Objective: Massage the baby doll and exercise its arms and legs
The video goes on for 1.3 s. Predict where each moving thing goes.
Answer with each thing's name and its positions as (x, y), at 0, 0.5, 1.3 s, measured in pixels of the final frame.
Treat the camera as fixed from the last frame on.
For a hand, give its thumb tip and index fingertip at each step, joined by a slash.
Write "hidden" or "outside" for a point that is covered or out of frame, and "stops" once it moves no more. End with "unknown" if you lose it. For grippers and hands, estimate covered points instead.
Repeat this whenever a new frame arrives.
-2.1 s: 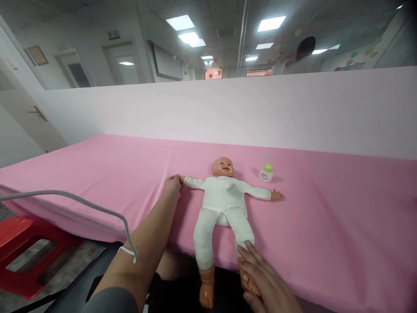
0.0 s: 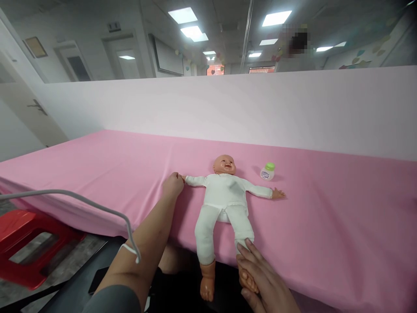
left hand: (181, 177)/(180, 178) (215, 177)/(212, 171) (239, 193)/(229, 179)
right hand: (241, 288)/(237, 260) (243, 288)/(237, 267) (267, 223)/(262, 217)

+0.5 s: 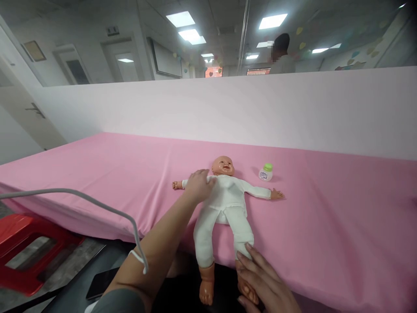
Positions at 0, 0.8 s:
left hand: (213, 179)/(211, 173) (237, 195)/(228, 180)
right hand: (243, 292)/(236, 270) (265, 225)/(261, 219)

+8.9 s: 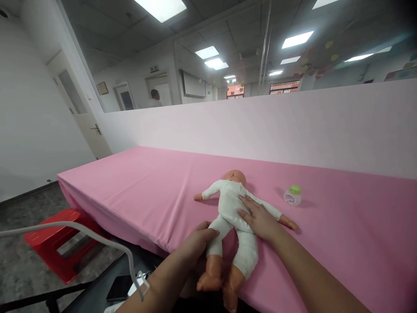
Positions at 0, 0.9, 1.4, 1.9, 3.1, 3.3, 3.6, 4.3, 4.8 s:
right hand: (239, 209)/(239, 196) (233, 210)/(236, 196) (240, 210)/(241, 196) (250, 219)/(243, 207) (235, 222)/(238, 205) (235, 221)/(240, 203) (234, 221)/(239, 204) (238, 210)/(241, 197) (236, 203)/(239, 194)

